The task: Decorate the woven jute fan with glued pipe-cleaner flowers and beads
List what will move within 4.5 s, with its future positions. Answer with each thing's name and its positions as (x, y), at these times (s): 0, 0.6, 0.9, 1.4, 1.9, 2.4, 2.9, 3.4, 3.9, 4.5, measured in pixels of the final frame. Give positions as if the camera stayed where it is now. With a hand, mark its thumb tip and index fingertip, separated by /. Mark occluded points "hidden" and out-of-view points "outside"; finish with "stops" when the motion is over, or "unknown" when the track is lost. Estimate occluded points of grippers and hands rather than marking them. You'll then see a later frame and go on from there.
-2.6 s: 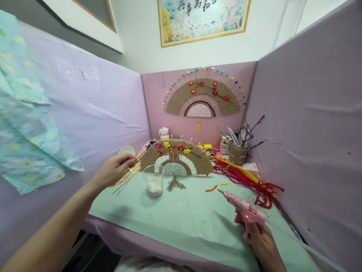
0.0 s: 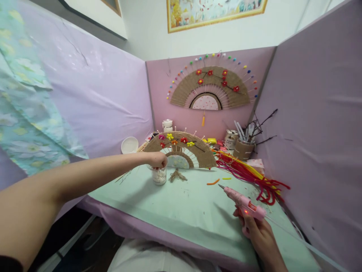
small white bead: hidden hidden (164, 155) (199, 169) (214, 179) (216, 183) stops
left hand: (159, 168)/(160, 170) (163, 166)/(163, 165) (164, 154)/(163, 154) (197, 172)/(196, 169) (214, 179)/(212, 178) (217, 184)/(214, 182) (217, 184)/(213, 184) (218, 184)/(215, 182) (218, 186)/(214, 185) (217, 186)/(214, 185)

